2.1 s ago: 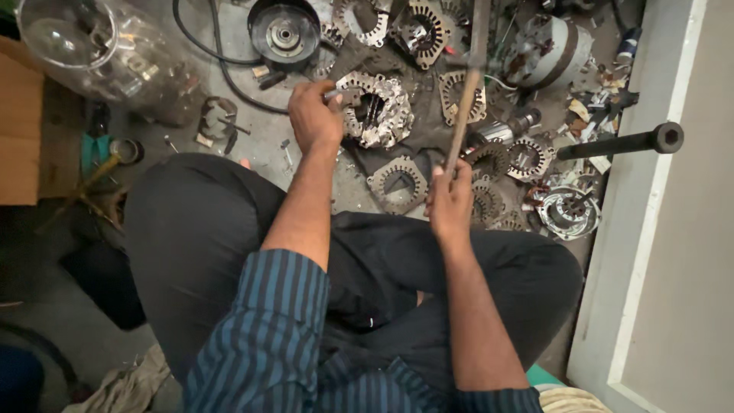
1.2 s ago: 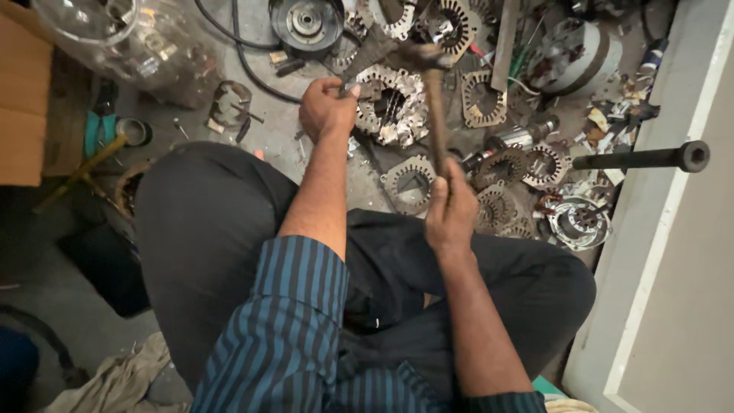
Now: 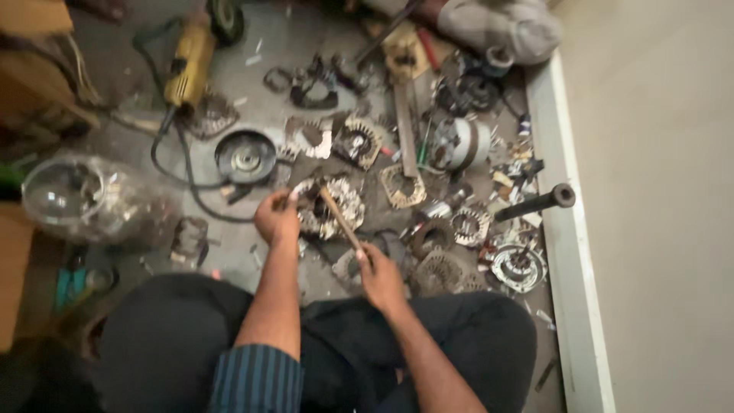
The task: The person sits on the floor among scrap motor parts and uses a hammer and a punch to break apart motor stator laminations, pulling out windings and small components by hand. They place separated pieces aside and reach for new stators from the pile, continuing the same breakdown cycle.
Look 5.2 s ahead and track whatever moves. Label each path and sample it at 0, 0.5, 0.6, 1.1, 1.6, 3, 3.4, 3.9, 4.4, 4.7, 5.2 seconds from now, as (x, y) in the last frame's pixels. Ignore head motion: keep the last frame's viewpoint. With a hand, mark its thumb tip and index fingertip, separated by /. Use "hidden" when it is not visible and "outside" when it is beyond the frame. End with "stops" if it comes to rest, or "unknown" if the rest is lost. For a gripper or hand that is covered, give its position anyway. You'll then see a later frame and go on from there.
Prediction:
wooden-handled hammer: (341, 220) (384, 207) (390, 209) (461, 231) (459, 235) (416, 225) (352, 209) (384, 221) (476, 119) (387, 183) (379, 178)
small flat rusty metal punch: (287, 201) (281, 192) (274, 191) (171, 175) (165, 171) (195, 172) (196, 171) (197, 170) (198, 170) (188, 173) (205, 170)
left hand: (296, 185)/(287, 183) (289, 178)/(282, 174) (283, 176)/(277, 172) (177, 182)/(168, 162) (168, 172)/(169, 167) (199, 180)/(198, 174) (201, 180)/(200, 172) (201, 180)/(200, 171) (200, 180)/(201, 172) (190, 183)/(193, 173) (206, 181)/(209, 173)
right hand: (359, 253)/(361, 245) (385, 241)/(374, 237) (388, 241)/(378, 236) (433, 259)/(421, 259) (415, 257)/(412, 278) (442, 248)/(454, 242) (369, 263)/(372, 258) (376, 240)/(377, 240) (440, 255)/(458, 206) (377, 179)/(375, 181) (377, 169)/(373, 180)

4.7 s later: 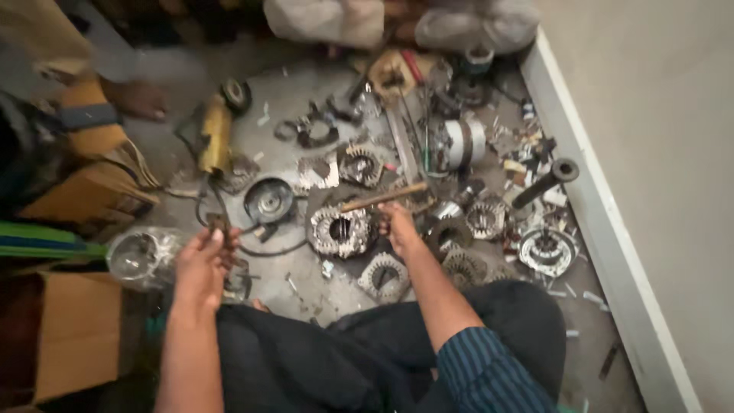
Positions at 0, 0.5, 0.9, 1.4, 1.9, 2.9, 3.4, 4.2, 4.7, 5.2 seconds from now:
wooden-handled hammer: (388, 196) (381, 193) (421, 190) (542, 287) (516, 200) (462, 241) (480, 232) (447, 202) (391, 222) (362, 227)
small flat rusty metal punch: (218, 224) (227, 217) (224, 219) (227, 221) (228, 221) (226, 218) (228, 217) (290, 226) (313, 215) (311, 223)
left hand: (220, 231)/(222, 223) (231, 228)/(233, 221) (230, 229)/(233, 220) (231, 224)/(232, 216) (232, 222)/(234, 214) (232, 222)/(235, 216) (233, 221)/(234, 213) (300, 229)/(294, 216) (316, 216)/(310, 204) (295, 198)/(294, 192)
right hand: (377, 194)/(377, 197) (377, 185)/(377, 196) (401, 207)/(402, 201) (476, 279)/(454, 259) (485, 315)/(561, 255) (408, 265)/(395, 255) (417, 261)/(416, 237) (422, 244)/(430, 243) (393, 262)/(394, 252) (374, 269)/(379, 248)

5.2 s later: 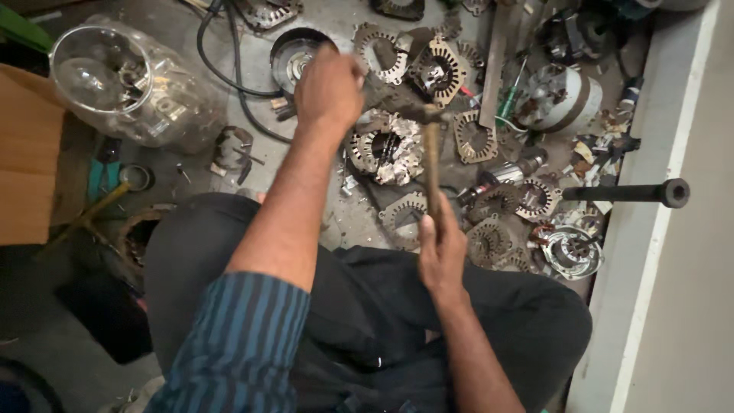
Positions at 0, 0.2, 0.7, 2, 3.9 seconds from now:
wooden-handled hammer: (431, 163) (459, 187) (437, 159) (471, 180) (418, 157)
left hand: (358, 82)/(360, 74) (347, 26)/(336, 24) (353, 31)/(358, 22) (361, 31)/(360, 28) unknown
right hand: (428, 220)/(440, 196) (428, 219)/(434, 191) (430, 213)/(432, 195) (438, 225)/(426, 222) (418, 209)/(415, 218)

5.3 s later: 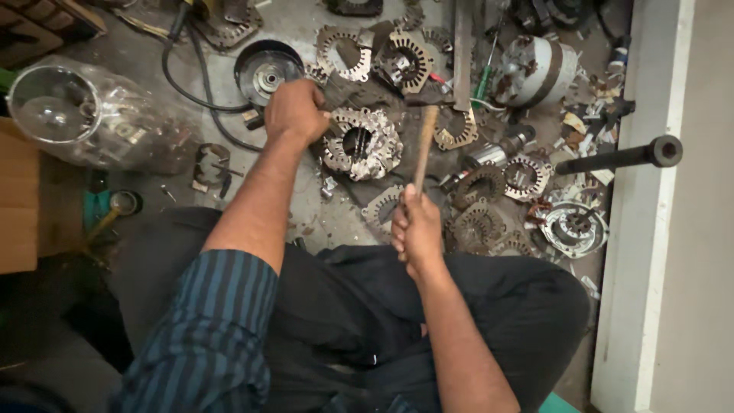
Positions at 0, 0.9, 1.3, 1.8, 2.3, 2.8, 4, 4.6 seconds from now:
wooden-handled hammer: (424, 149) (360, 157) (355, 171) (360, 162) (382, 160) (358, 171) (382, 153) (366, 158)
small flat rusty metal punch: (331, 123) (323, 127) stops
left hand: (326, 117)/(319, 106) (315, 110)/(300, 111) (302, 112)/(290, 106) (286, 81)/(290, 70) (292, 114)/(291, 106) (296, 134)/(295, 129) (314, 128)/(303, 114) (311, 122)/(299, 110)
right hand: (411, 189)/(403, 206) (365, 207)/(361, 213) (359, 208)/(367, 211) (362, 210)/(368, 212) (377, 206)/(377, 209) (366, 207)/(378, 206) (379, 199)/(383, 206) (375, 203)/(379, 208)

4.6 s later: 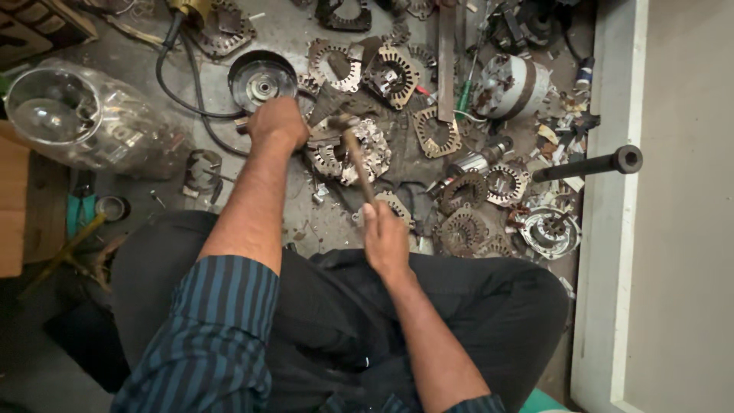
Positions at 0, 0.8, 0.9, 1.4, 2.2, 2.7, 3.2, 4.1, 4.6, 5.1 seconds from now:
wooden-handled hammer: (358, 164) (401, 190) (352, 173) (426, 219) (350, 174) (351, 173) (373, 157) (381, 150) (373, 145) (386, 143)
small flat rusty metal punch: (319, 137) (316, 139) (316, 139) (316, 139) (316, 139) (321, 142) (326, 117) (326, 120) (323, 123) (320, 121)
left hand: (303, 129)/(292, 118) (293, 107)/(293, 99) (292, 105)/(291, 97) (288, 105)/(285, 95) (287, 119)/(281, 110) (314, 144)/(292, 146) (319, 118)/(311, 105) (326, 125)/(324, 117) stops
right hand: (367, 207)/(370, 212) (373, 215)/(374, 214) (362, 208)/(373, 209) (385, 217)/(385, 211) (358, 211)/(370, 211) (358, 212)/(367, 214) (376, 199)/(372, 213) (381, 198)/(385, 182) (373, 201)/(386, 167) (380, 199)/(395, 164)

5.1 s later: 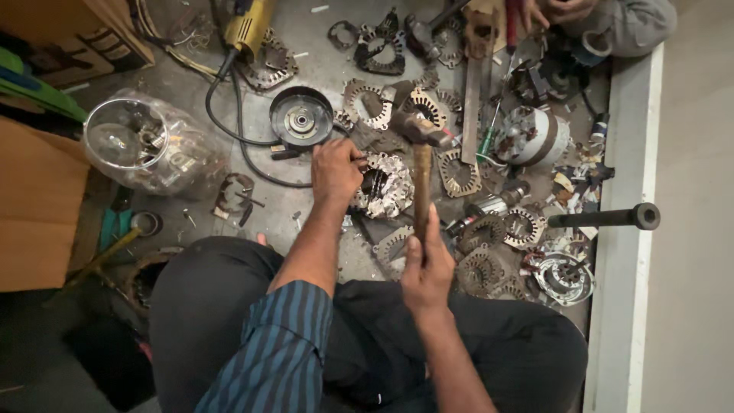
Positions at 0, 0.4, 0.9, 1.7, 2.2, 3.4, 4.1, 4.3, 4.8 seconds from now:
wooden-handled hammer: (422, 186) (424, 177) (417, 183) (396, 188) (391, 192) (420, 185) (399, 183) (409, 180) (418, 181)
right hand: (411, 238)/(429, 207) (418, 234)/(435, 200) (417, 237)/(431, 203) (406, 235)/(417, 203) (404, 238)/(412, 205) (421, 236)/(432, 204) (406, 229)/(419, 199) (413, 236)/(423, 208) (415, 238)/(426, 210)

